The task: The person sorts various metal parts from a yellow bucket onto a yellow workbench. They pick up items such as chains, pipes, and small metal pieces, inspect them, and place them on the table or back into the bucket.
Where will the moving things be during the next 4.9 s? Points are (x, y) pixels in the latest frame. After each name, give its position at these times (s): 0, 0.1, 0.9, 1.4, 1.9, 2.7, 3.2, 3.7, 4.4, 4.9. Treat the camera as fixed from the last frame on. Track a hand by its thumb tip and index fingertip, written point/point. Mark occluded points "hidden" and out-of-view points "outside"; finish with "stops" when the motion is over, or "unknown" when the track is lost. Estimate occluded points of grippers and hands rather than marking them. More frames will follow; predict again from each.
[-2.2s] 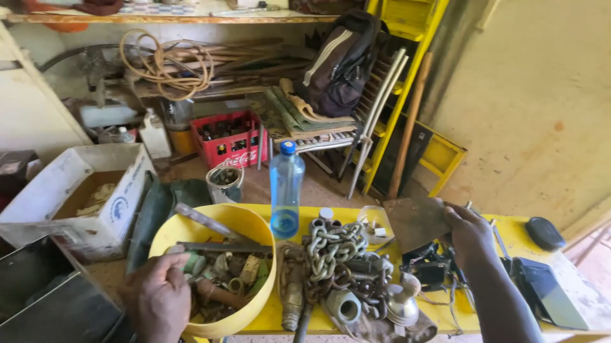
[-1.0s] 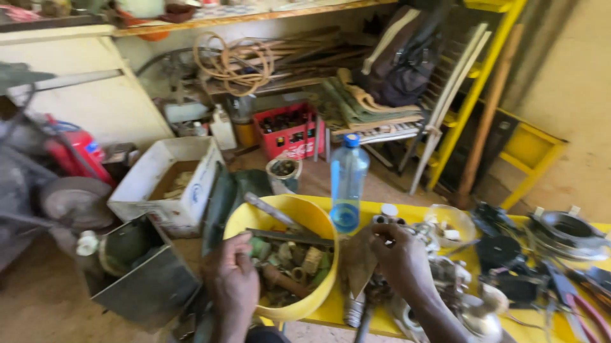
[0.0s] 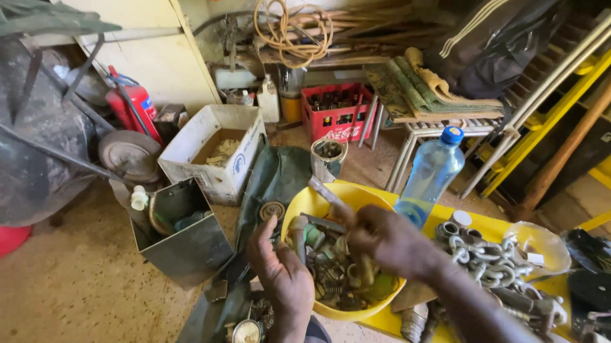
rusty brown pipe with elbow: (366, 262) (379, 224) (474, 294) (449, 282) (454, 274) outside outside outside hidden hidden
small square metal block: (373, 263) (373, 263) (376, 258) (368, 241) (417, 261) outside outside hidden hidden hidden
thin metal ring: hidden hidden hidden (363, 289) (363, 289) (363, 289) (363, 289) (363, 289) (363, 278) (313, 213)
left hand: (282, 241)/(275, 218) (287, 237)/(276, 217) (383, 273)/(367, 260) (366, 248)/(377, 224) (414, 280)/(412, 248) outside/(500, 338) (464, 340)/(461, 322) (411, 323)/(412, 303) (369, 279)/(355, 260) (302, 206)/(308, 203)
right hand: (352, 234)/(356, 245) (375, 218)/(368, 223) (473, 306)/(469, 295) (431, 298)/(435, 269) (419, 281)/(421, 260) outside outside outside unknown

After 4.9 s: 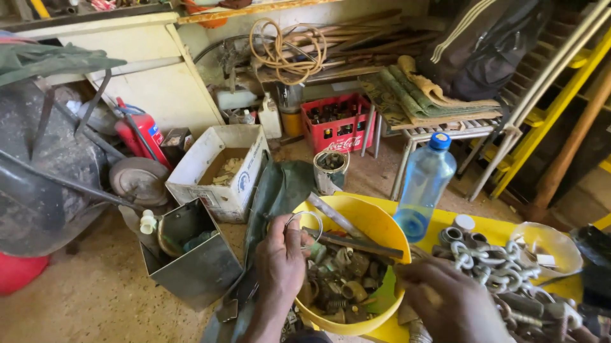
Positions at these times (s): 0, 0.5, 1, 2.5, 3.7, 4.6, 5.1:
thin metal ring: (305, 228) (284, 230) (287, 232) (287, 238) hidden hidden hidden
metal valve assembly with elbow: hidden hidden hidden hidden (367, 247) (351, 257) (344, 252)
long dark metal bar: (358, 245) (358, 245) (358, 245) (331, 232) (344, 208) stops
left hand: (295, 222)/(301, 218) (274, 228)/(279, 217) (271, 229)/(275, 219) (274, 236)/(281, 225) (317, 240)/(315, 226) (374, 286)/(329, 213) (354, 266)/(331, 252)
right hand: (405, 291)/(397, 274) (351, 286)/(349, 276) (356, 254)/(375, 260) (356, 282)/(358, 246) (382, 221)/(377, 237) (358, 234)/(356, 242) (366, 229)/(352, 233)

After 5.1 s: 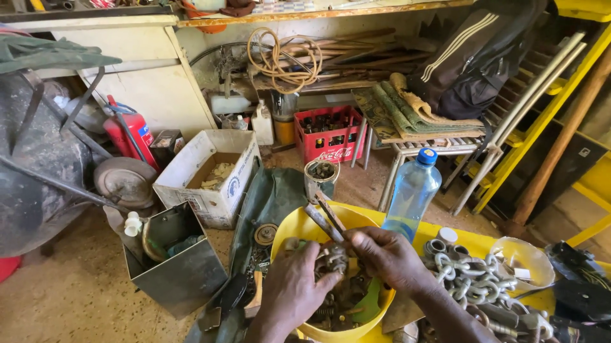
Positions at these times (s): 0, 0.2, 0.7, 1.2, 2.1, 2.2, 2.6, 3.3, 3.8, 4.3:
metal valve assembly with elbow: (331, 259) (328, 256) (336, 250) (437, 247) hidden hidden hidden hidden hidden hidden
brass tap valve: hidden hidden hidden hidden hidden hidden hidden (353, 271) (336, 283) (353, 263)
long dark metal bar: (333, 218) (337, 221) (348, 232) (348, 232) (348, 232) (348, 232) (326, 219) (361, 256) stops
left hand: (341, 273)/(318, 259) (335, 272)/(312, 256) (339, 278)/(313, 251) (325, 257)/(320, 246) (304, 247)/(304, 223) (302, 247)/(303, 222) (303, 250)/(306, 228) (348, 278)/(325, 245) (314, 257)/(312, 263) (309, 251)/(304, 254)
right hand: (354, 237)/(340, 241) (375, 219)/(349, 236) (343, 268)/(337, 256) (435, 234)/(427, 249) (400, 261)/(411, 252) (376, 255)/(380, 246) (342, 266)/(347, 274) (339, 226)/(344, 234) (352, 225)/(357, 232) (346, 265)/(345, 253)

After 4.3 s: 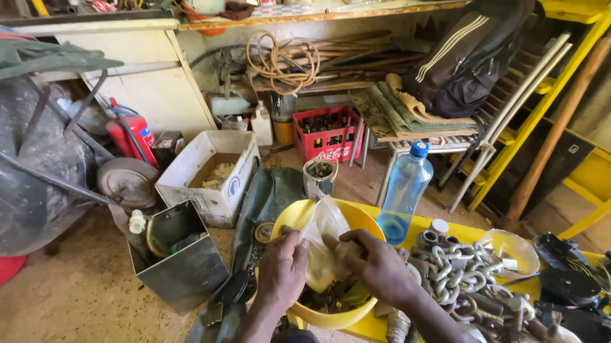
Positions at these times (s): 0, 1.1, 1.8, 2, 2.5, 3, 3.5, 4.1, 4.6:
small clear plastic bag: (323, 240) (318, 231) (305, 223) (304, 223) (306, 228) (312, 239) (351, 256) (308, 214) (320, 240)
brass tap valve: (347, 252) (386, 250) (386, 257) (387, 258) (401, 272) (437, 331) outside outside outside
left hand: (306, 242)/(302, 245) (292, 236)/(299, 239) (285, 230)/(292, 222) (284, 231)/(292, 224) (284, 231)/(291, 239) (329, 267)/(311, 243) (364, 278)/(339, 250) (302, 227)/(298, 212) (314, 250)/(304, 236)
right hand: (340, 253)/(340, 243) (391, 228)/(380, 228) (404, 266)/(383, 235) (402, 276)/(386, 240) (413, 287)/(402, 250) (455, 330)/(434, 299) outside outside outside/(454, 315)

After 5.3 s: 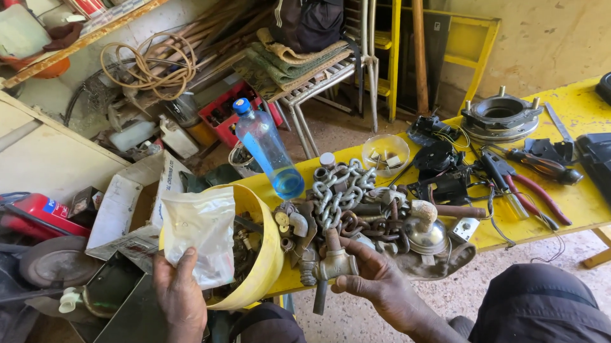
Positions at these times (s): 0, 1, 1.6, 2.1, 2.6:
brass tap valve: (335, 261) (336, 260) (339, 264) (336, 267) (341, 203)
right hand: (336, 280)/(330, 236) (335, 278)/(334, 242) (346, 276)/(334, 245) (342, 278)/(333, 248) (342, 184)/(343, 168)

